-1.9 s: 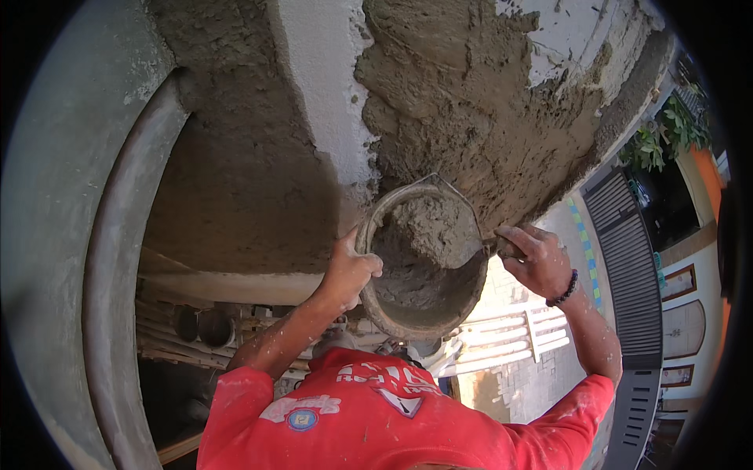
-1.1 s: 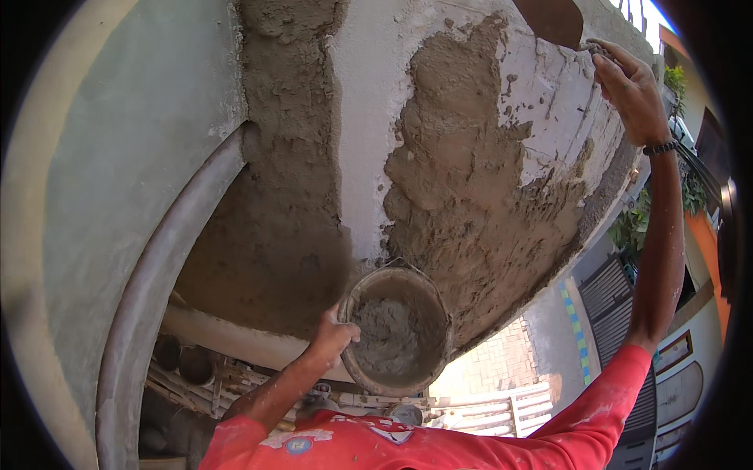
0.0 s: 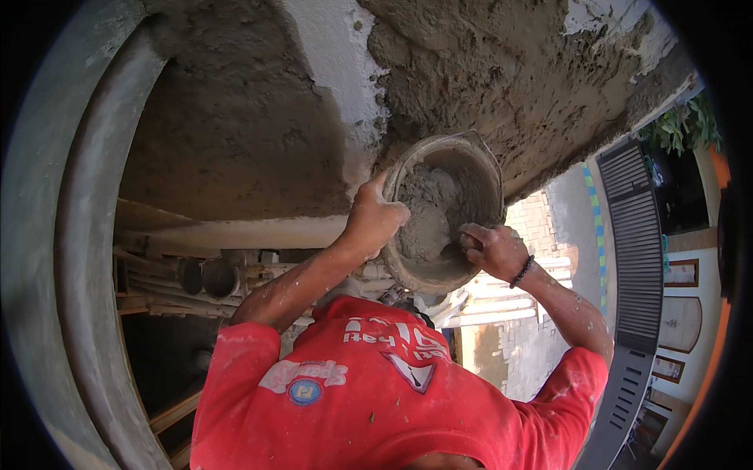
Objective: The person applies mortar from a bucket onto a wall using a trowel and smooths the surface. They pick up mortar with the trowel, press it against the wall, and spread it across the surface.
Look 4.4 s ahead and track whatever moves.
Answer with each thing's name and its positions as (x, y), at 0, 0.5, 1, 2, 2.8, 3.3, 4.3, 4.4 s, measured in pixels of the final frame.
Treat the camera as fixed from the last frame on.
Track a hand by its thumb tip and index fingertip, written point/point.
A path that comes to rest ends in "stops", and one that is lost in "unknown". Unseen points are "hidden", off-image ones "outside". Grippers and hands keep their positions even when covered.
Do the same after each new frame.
mortar-stained round bucket: (442, 214) (418, 218) (386, 249) (411, 224) (420, 222) (431, 211) (416, 205) (425, 205)
wooden-handled metal trowel: (445, 235) (446, 216) (444, 229) (451, 220) (429, 234) (454, 208) hidden hidden
left hand: (404, 212)/(410, 171) (376, 222)/(375, 182) (358, 259)/(352, 233) (378, 234)/(380, 199) (382, 231)/(387, 194) (383, 216)/(388, 179) (367, 212)/(368, 178) (376, 213)/(380, 176)
right hand: (471, 253)/(465, 230) (483, 240)/(476, 213) (475, 223)/(470, 206) (471, 233)/(462, 215) (460, 257)/(452, 231) (492, 234)/(485, 207) unknown

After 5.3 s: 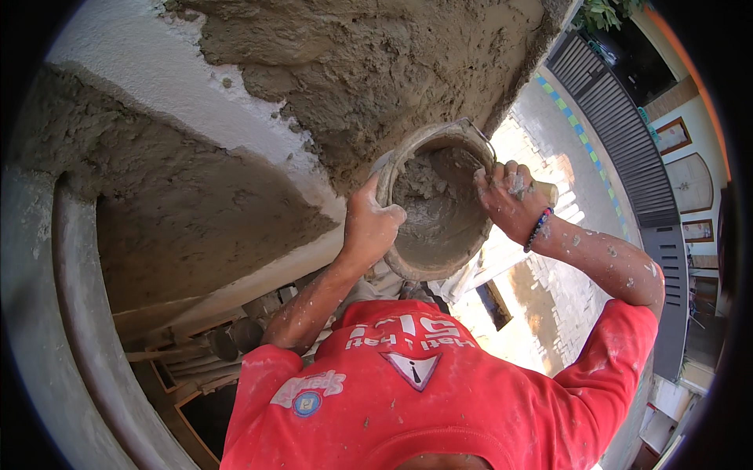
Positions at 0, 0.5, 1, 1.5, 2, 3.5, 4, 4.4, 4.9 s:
mortar-stained round bucket: (435, 200) (441, 214) (427, 205) (420, 206) (426, 206) (448, 206) (442, 194) (437, 191) (429, 187)
wooden-handled metal trowel: (473, 179) (444, 233) (440, 207) (542, 150) hidden (487, 182) (444, 220) (452, 200) (466, 180)
left hand: (395, 212)/(397, 167) (405, 218)/(410, 178) (378, 220)/(379, 173) (367, 212)/(365, 165) (378, 221)/(372, 179) (406, 215)/(408, 177) (406, 209)/(405, 172) (393, 213)/(391, 170) (385, 203)/(380, 161)
right hand: (492, 199)/(483, 175) (460, 252)/(454, 231) (475, 232)/(472, 208) (640, 201)/(641, 142) unknown

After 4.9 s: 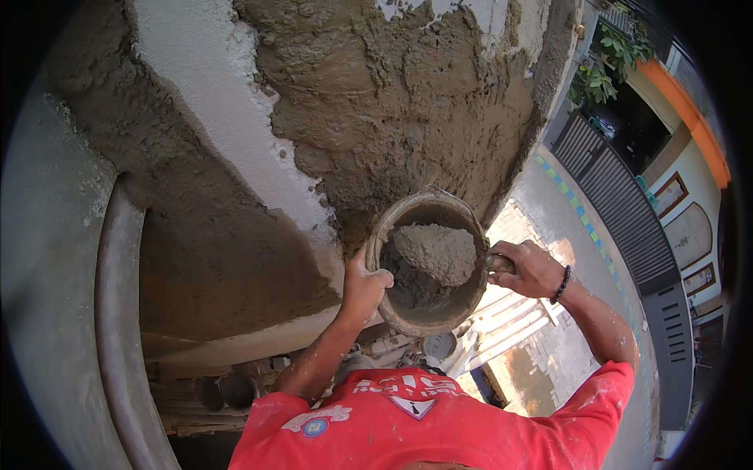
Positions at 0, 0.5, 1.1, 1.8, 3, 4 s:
mortar-stained round bucket: (427, 264) (425, 264) (426, 266) (469, 262) (435, 246) (431, 261)
wooden-handled metal trowel: (459, 258) (533, 145) (502, 23) (489, 249) (535, 144) (477, 257)
left hand: (389, 276)/(388, 241) (382, 280)/(376, 242) (384, 285)/(378, 250) (440, 268)/(441, 231) (380, 261)/(377, 217) (392, 274)/(392, 236)
right hand: (497, 282)/(491, 255) (641, 180)/(601, 99) (563, 55)/(547, 34) (511, 272)/(510, 263) (636, 179)/(615, 105) (528, 256)/(519, 236)

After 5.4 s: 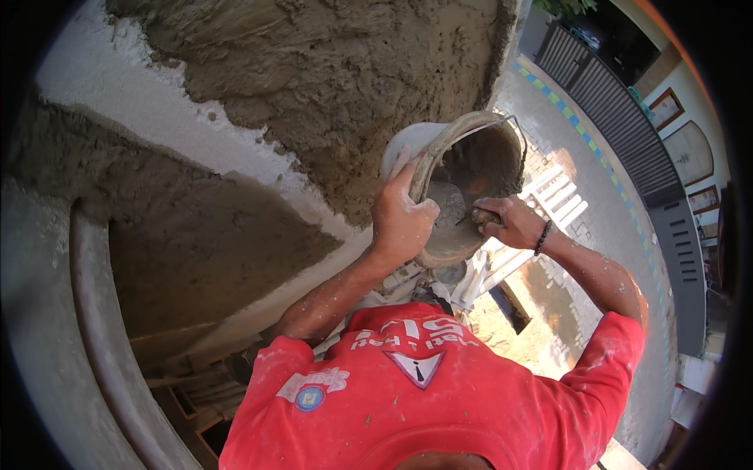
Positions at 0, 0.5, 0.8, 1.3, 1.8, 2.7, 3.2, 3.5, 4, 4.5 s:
mortar-stained round bucket: (461, 188) (450, 167) (444, 158) (443, 165) (433, 167) (420, 190) (430, 212) (433, 211) (452, 211) (455, 203)
wooden-handled metal trowel: (461, 214) (461, 179) (499, 148) outside (484, 125) (435, 214) (438, 195) (435, 233) (458, 209) (480, 187)
left hand: (425, 200)/(419, 155) (403, 189)/(396, 142) (397, 180)/(389, 135) (396, 192)/(386, 149) (392, 191)/(383, 152) (376, 207)/(379, 170) (386, 217)/(395, 183) (394, 218)/(402, 183) (414, 217)/(414, 176) (411, 212)/(418, 162)
right hand: (486, 227)/(478, 204) (499, 207)/(494, 181) (563, 190)/(558, 147) outside (546, 139)/(543, 125) (477, 237)/(461, 217) (475, 241)/(465, 216) (474, 265)/(463, 243) (463, 252)/(464, 227) (497, 240)/(501, 222)

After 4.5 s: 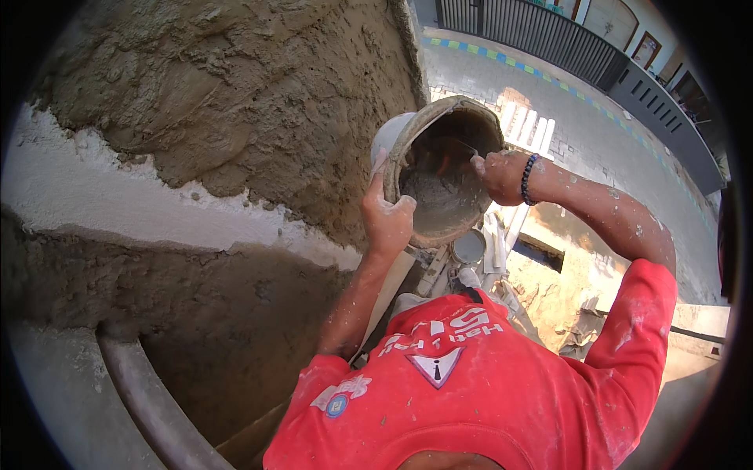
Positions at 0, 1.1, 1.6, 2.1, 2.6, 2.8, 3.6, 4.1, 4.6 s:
mortar-stained round bucket: (440, 172) (411, 180) (402, 210) (379, 231) (387, 232) (387, 239) (378, 266) (375, 263) (377, 260)
wooden-handled metal trowel: (453, 149) (423, 202) (522, 70) outside outside (380, 12) (250, 78) (588, 23) outside
left hand: (408, 200)/(390, 155) (381, 212)/(363, 182) (374, 235)/(362, 209) (354, 261)/(340, 238) (362, 266)/(346, 242) (363, 268)/(346, 246) (363, 283)/(349, 263) (353, 289)/(338, 268) (357, 290)/(341, 267)
right hand: (493, 185)/(487, 168) (452, 234)/(441, 224) (517, 114)/(508, 90) outside (338, 35)/(360, 10) (354, 48)/(364, 31) (271, 104)/(250, 95) (494, 4)/outside (326, 77)/(347, 41)

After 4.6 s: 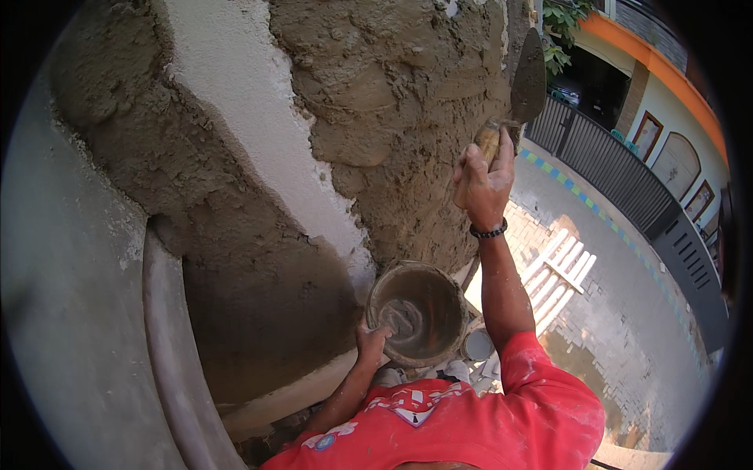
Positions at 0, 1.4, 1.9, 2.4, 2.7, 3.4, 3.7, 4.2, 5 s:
mortar-stained round bucket: (416, 315) (406, 321) (410, 317) (414, 315) (414, 316) (418, 307) (416, 311) (411, 315) (452, 273)
wooden-handled metal trowel: (520, 100) (412, 158) (410, 103) (412, 56) (428, 10) hidden outside (458, 100) (480, 279)
left hand: (387, 332)/(381, 307) (387, 347)/(373, 330) (388, 340)/(372, 326) (393, 341)/(376, 324) (392, 341)/(376, 324) (397, 329)/(383, 316) (396, 333)/(381, 322) (393, 341)/(376, 323) (428, 304)/(418, 285)
right hand: (473, 148)/(492, 127) (454, 143)/(443, 121) (461, 85)/(447, 64) (463, 40)/(449, 26) (480, 5)/outside unknown

